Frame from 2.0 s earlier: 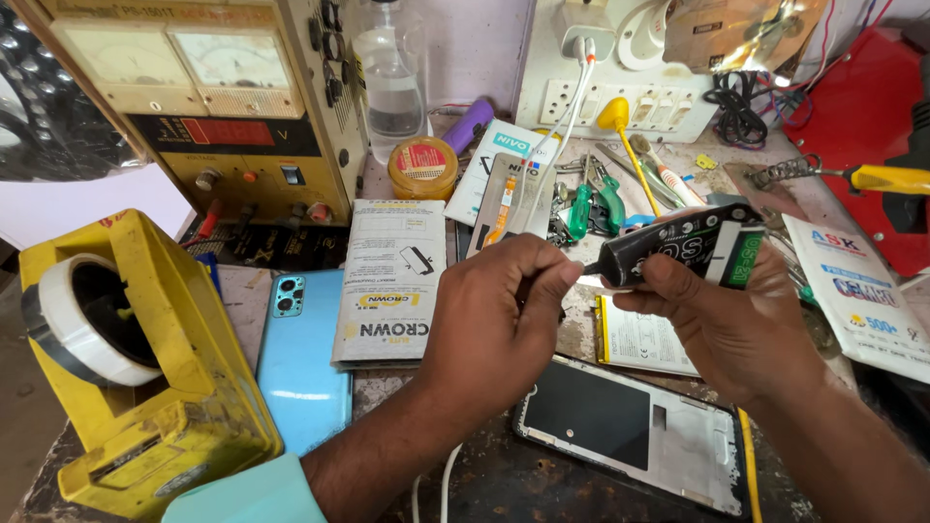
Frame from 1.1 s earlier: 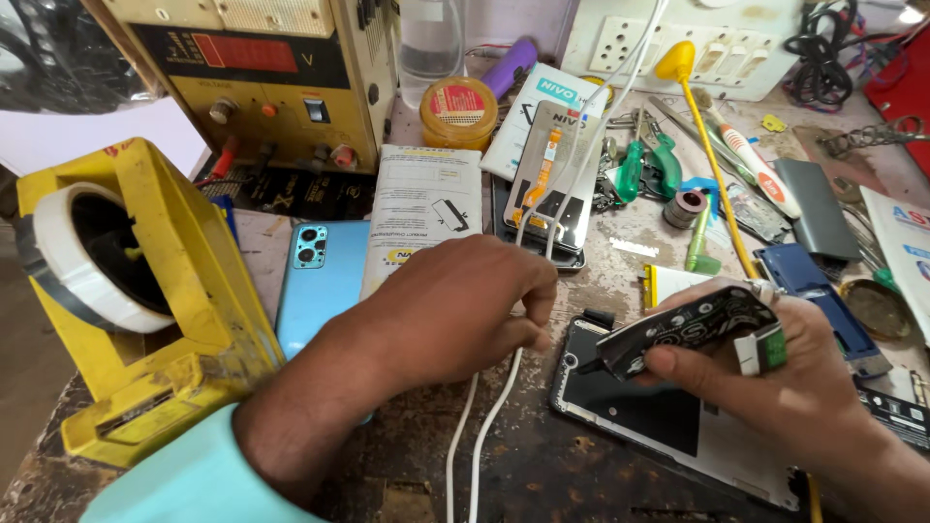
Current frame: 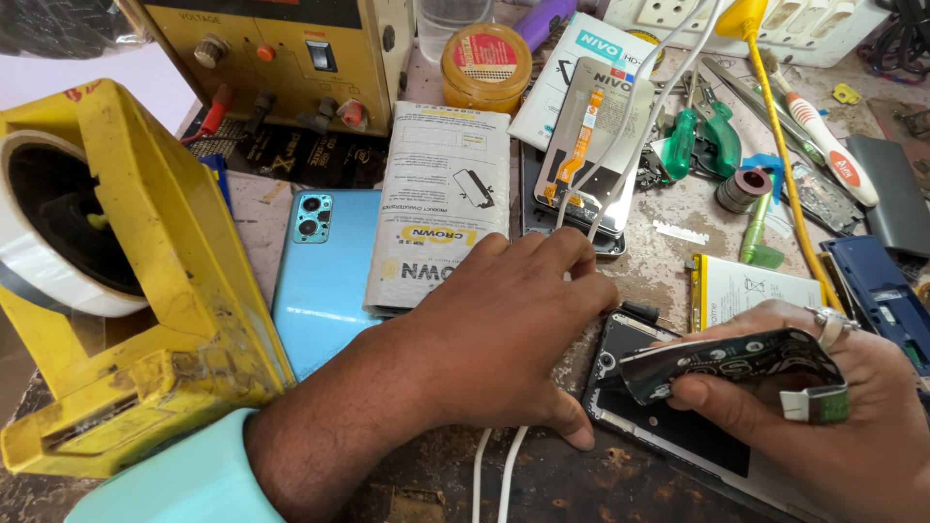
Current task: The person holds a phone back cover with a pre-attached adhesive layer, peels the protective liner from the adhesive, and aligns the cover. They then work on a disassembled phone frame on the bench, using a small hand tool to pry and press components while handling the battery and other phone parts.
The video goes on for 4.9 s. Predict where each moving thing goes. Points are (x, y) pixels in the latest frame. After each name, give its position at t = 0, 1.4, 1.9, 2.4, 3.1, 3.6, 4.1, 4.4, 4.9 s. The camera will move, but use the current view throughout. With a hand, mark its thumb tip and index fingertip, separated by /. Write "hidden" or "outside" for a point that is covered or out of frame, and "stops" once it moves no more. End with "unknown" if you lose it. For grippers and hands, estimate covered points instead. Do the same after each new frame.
black glue tube: (731, 362) (734, 361) (732, 356) (731, 346) (733, 344) (731, 335) (733, 331) (743, 322) (737, 338)
right hand: (693, 391)/(700, 360) (693, 389)/(700, 363) (693, 385)/(708, 352) (696, 377)/(713, 350) (697, 374)/(708, 346) (700, 368)/(715, 350) (700, 362)/(713, 347) (699, 347)/(711, 335) (696, 360)/(710, 337)

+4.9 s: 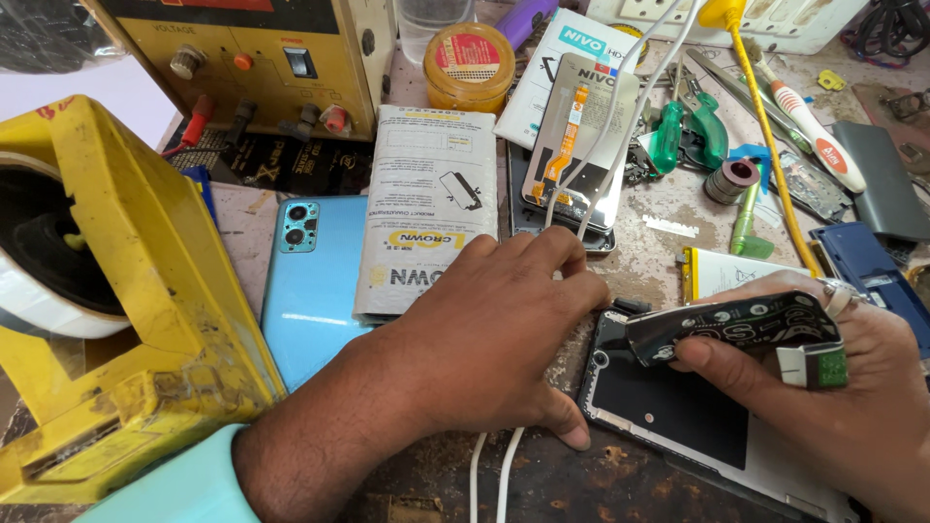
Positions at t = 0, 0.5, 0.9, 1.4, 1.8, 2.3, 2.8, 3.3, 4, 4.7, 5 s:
black glue tube: (731, 327) (730, 333) (729, 325) (730, 316) (730, 316) (730, 315) (729, 310) stops
left hand: (577, 455)/(608, 297) (577, 455)/(608, 299) (578, 455)/(608, 299) (576, 456)/(610, 298) (576, 455)/(611, 297) (577, 455)/(611, 297) (578, 458)/(607, 296) (571, 454)/(607, 295) (570, 460)/(597, 295) (569, 456)/(581, 305) (573, 454)/(574, 301)
right hand: (691, 351)/(704, 327) (696, 361)/(709, 333) (689, 351)/(709, 329) (693, 343)/(707, 332) (692, 342)/(705, 329) (694, 344)/(707, 329) (695, 341)/(705, 335) (689, 330)/(697, 323) stops

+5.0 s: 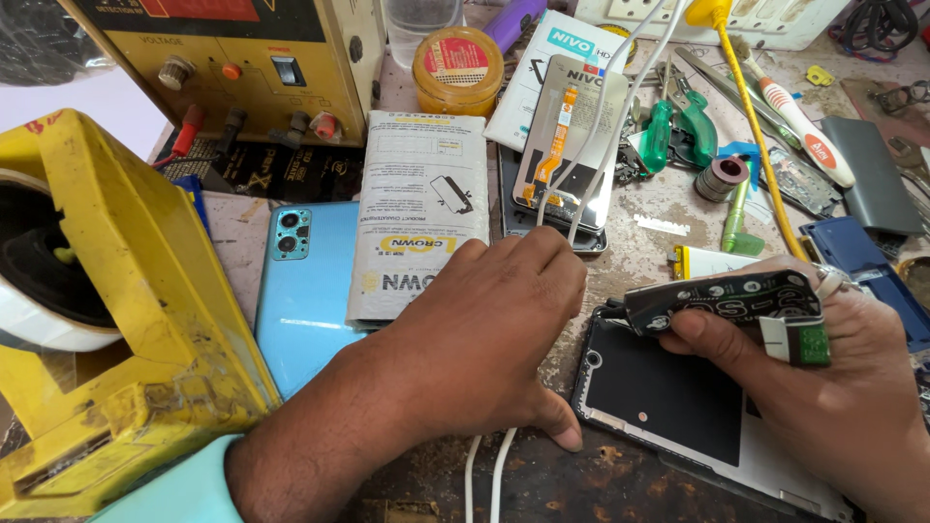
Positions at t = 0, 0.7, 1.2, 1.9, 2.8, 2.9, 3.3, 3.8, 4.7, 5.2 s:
black glue tube: (722, 301) (721, 310) (722, 314) (724, 312) (721, 323) (721, 322) (846, 247) (757, 355) (731, 371) (732, 378)
left hand: (568, 454)/(566, 301) (707, 495)/(696, 463) (682, 465)/(658, 400) (672, 464)/(658, 398) (675, 426)/(653, 426) (668, 411)/(640, 469) (686, 510)/(627, 404) (566, 449)/(576, 287) (569, 441)/(577, 298) (568, 472)/(581, 299)
right hand: (686, 328)/(693, 324) (686, 335)/(702, 319) (688, 334)/(705, 318) (689, 331)/(701, 316) (688, 339)/(713, 312) (694, 352)/(712, 318) (850, 265)/(794, 258) (719, 394)/(729, 366) (687, 384)/(702, 372) (690, 399)/(710, 380)

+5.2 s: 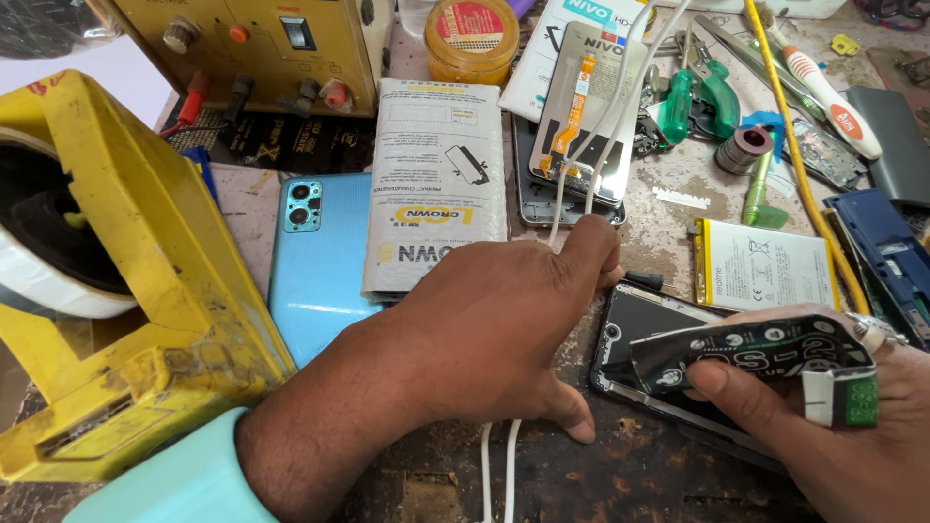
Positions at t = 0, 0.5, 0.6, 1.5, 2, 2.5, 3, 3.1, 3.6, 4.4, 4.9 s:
black glue tube: (748, 353) (745, 351) (746, 355) (745, 355) (747, 360) (748, 364) (750, 367) (750, 367) (754, 368) (871, 321) (920, 406)
left hand: (587, 443)/(600, 270) (584, 437)/(599, 271) (581, 438)/(597, 273) (584, 439)/(599, 272) (589, 436)/(599, 271) (587, 418)/(594, 273) (587, 406)/(599, 269) (588, 408)/(600, 267) (592, 411)/(602, 264) (593, 412)/(605, 257) (592, 423)/(607, 253)
right hand: (705, 374)/(725, 355) (703, 372)/(721, 353) (702, 375)/(722, 353) (703, 372)/(724, 353) (706, 380)/(718, 353) (709, 384)/(721, 356) (718, 391)/(720, 363) (713, 389)/(717, 362) (716, 391)/(722, 364) (874, 337)/(842, 319) (898, 376)/(875, 354)

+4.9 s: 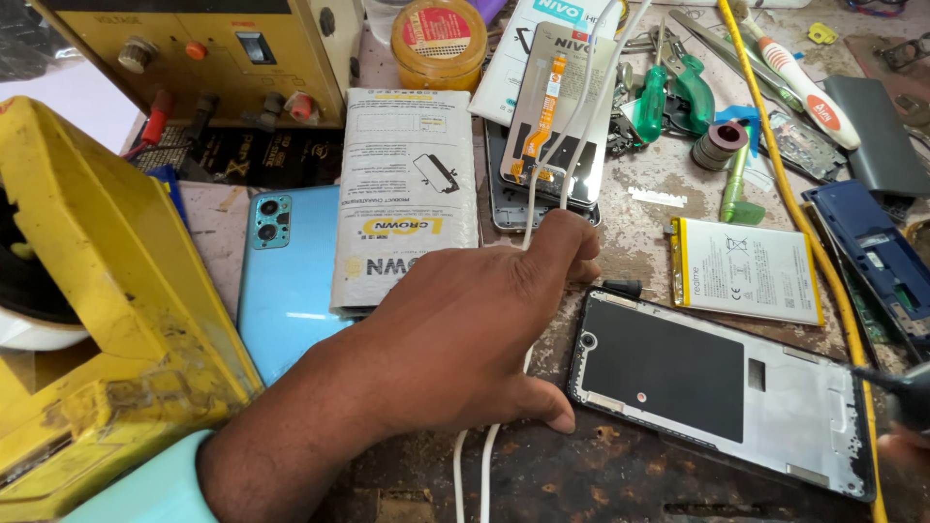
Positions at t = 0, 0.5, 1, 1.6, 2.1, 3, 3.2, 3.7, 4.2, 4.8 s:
black glue tube: (911, 397) (807, 401) (745, 383) (743, 379) (742, 387) (741, 385) (742, 378) (741, 389) (819, 339) (772, 331)
right hand: (888, 367)/(865, 345) (768, 395)/(769, 366) (706, 400)/(724, 359) (697, 403)/(715, 355) (699, 408)/(711, 360) (693, 404)/(701, 364) (702, 406)/(716, 366) (707, 418)/(725, 380) (806, 357)/(770, 335) (723, 342)/(711, 331)

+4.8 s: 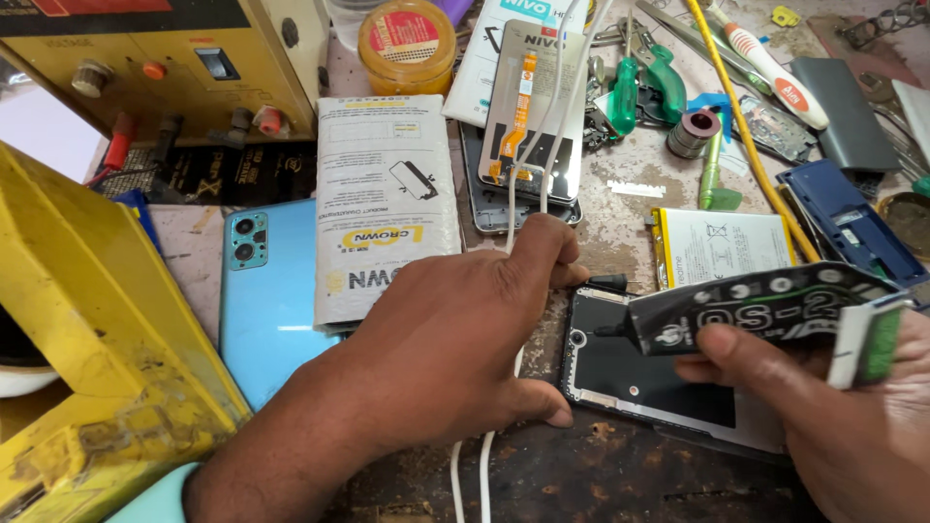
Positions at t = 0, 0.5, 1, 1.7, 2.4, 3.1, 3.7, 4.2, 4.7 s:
black glue tube: (759, 309) (723, 309) (723, 304) (872, 204) (721, 296) (720, 299) (737, 278) (726, 308) (721, 307)
right hand: (712, 324)/(700, 314) (684, 338)/(694, 344) (684, 332)/(690, 329) (915, 230)/(875, 240) (691, 335)/(698, 323) (685, 337)/(698, 331) (702, 297)/(702, 286) (695, 343)/(701, 340) (688, 340)/(693, 333)

